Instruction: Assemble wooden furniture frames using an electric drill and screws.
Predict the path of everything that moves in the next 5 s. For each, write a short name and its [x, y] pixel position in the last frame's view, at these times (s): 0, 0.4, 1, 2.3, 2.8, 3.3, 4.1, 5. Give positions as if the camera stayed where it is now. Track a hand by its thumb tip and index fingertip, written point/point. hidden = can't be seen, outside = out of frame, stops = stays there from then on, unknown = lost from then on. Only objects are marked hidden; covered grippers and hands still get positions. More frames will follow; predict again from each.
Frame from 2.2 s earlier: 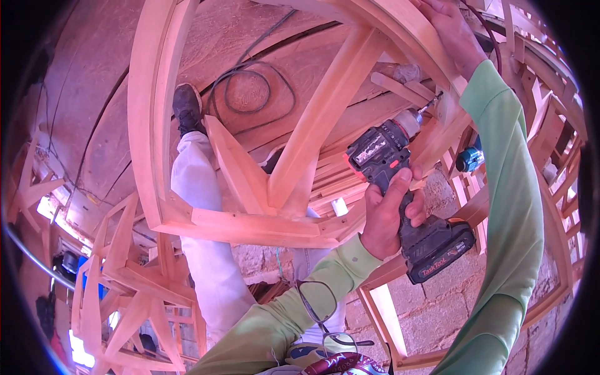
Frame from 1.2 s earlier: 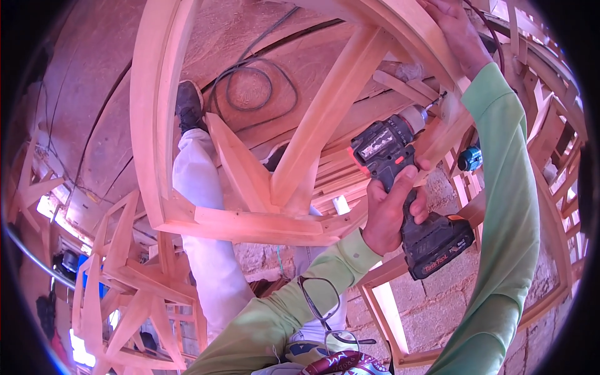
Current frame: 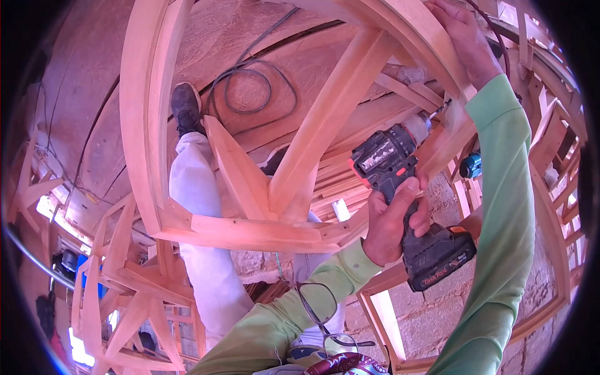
black and orange cordless drill: [403, 189] [403, 187] [403, 186] [403, 184] [395, 165] [390, 179] [399, 185] [405, 178]
left hand: [411, 180]/[421, 170] [413, 174]/[424, 165] [411, 176]/[419, 167] [418, 173]/[426, 172] [406, 151]/[417, 147] [404, 167]/[417, 158] [413, 172]/[425, 164] [417, 167]/[426, 161]

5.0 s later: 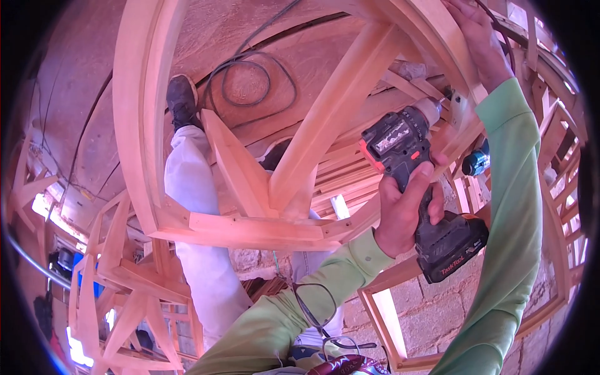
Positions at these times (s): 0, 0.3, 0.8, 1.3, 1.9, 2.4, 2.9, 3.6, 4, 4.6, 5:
black and orange cordless drill: [412, 176] [392, 179] [406, 186] [412, 187] [424, 192] [424, 193] [422, 189] [422, 190] [431, 191] [425, 186] [412, 188]
left hand: [425, 166]/[433, 159] [399, 164]/[413, 157] [414, 175]/[427, 168] [424, 177]/[435, 169] [437, 181]/[443, 176] [437, 182]/[444, 170] [436, 177]/[442, 181] [436, 181]/[444, 175] [447, 186]/[451, 172] [439, 178]/[448, 172] [424, 183]/[438, 171]
right hand: [439, 1]/[432, 9] [437, 4]/[430, 12] outside/[430, 7] outside/[432, 8] [442, 2]/[436, 12] outside/[436, 11] outside/[435, 7] [440, 4]/[434, 11] [486, 24]/[476, 28] [450, 2]/[444, 8] [444, 3]/[439, 10]

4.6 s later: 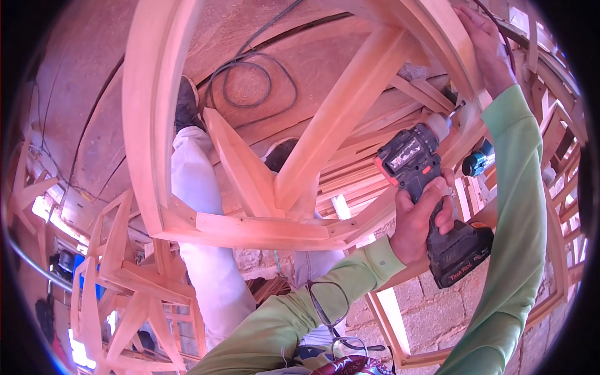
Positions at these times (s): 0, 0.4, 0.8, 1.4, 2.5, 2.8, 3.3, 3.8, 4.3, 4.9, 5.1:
black and orange cordless drill: [427, 187] [415, 190] [418, 181] [430, 190] [431, 193] [424, 182] [425, 190] [421, 186] [433, 194] [434, 187] [436, 189]
left hand: [442, 180]/[450, 174] [428, 185]/[441, 173] [431, 176]/[441, 169] [441, 178]/[453, 173] [442, 176]/[445, 163] [435, 169]/[441, 157] [436, 179]/[440, 164] [434, 173]/[443, 166] [438, 172]/[452, 171] [445, 178]/[445, 162] [445, 179]/[444, 161]

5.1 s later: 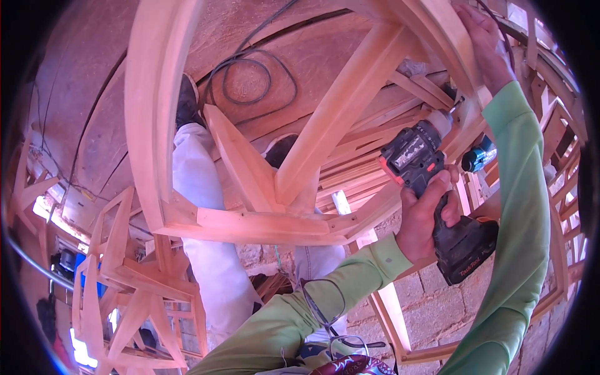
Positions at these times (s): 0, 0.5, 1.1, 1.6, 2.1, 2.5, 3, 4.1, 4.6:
black and orange cordless drill: [430, 183] [347, 213] [267, 254] [221, 269] [380, 296] [400, 285] [382, 269] [347, 210] [338, 206]
handful of black screws: hidden hidden hidden hidden [437, 244] [432, 286] [404, 295] [424, 151] [420, 121]
left hand: [438, 173]/[437, 155] [370, 214]/[374, 175] [287, 258]/[290, 222] [254, 276]/[250, 222] [387, 301]/[411, 273] [410, 286]/[419, 267] [392, 279]/[399, 253] [380, 221]/[376, 188] [351, 173]/[356, 165]
right hand: [446, 9]/[439, 14] [499, 82]/[498, 63] [447, 116]/[429, 96] [459, 137]/[456, 114] [460, 240]/[466, 212] [451, 276]/[465, 250] [433, 277]/[449, 244] [437, 151]/[435, 141] [439, 120]/[439, 111]

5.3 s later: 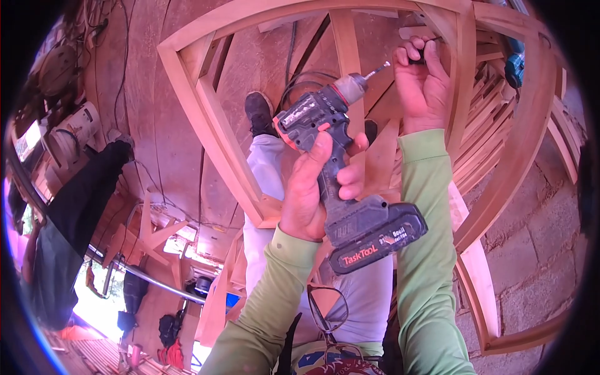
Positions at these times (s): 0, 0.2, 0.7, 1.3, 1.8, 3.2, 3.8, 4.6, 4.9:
black and orange cordless drill: [336, 161] [332, 154] [356, 143] [375, 127] [378, 122] [380, 111] [370, 88] [363, 79] [363, 81]
single black screw: hidden hidden [432, 39] [432, 40] [434, 38] [434, 38] [435, 31] [424, 22] [425, 23]
left hand: [317, 131]/[343, 125] [311, 126]/[337, 120] [339, 113]/[361, 105] [368, 93]/[386, 98] [375, 87]/[394, 89] [386, 74]/[395, 77] [385, 64]/[388, 68] [385, 61]/[392, 65] [389, 66]/[397, 76]
right hand: [433, 43]/[429, 40] [435, 45]/[431, 41] [435, 41]/[432, 35] [441, 39]/[436, 35] [441, 39]/[437, 33] [443, 45]/[441, 40] [469, 66]/[452, 55] outside outside

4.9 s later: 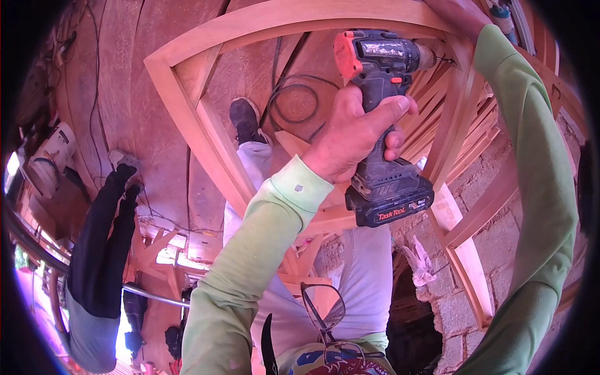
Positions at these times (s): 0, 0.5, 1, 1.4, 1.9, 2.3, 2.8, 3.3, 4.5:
left hand: [411, 103]/[413, 107] [415, 113]/[418, 112] [410, 106]/[412, 97] [403, 102]/[408, 105] [403, 85]/[403, 97] [412, 103]/[414, 98] [402, 93]/[409, 99] [404, 90]/[409, 98] [411, 105]/[416, 109]

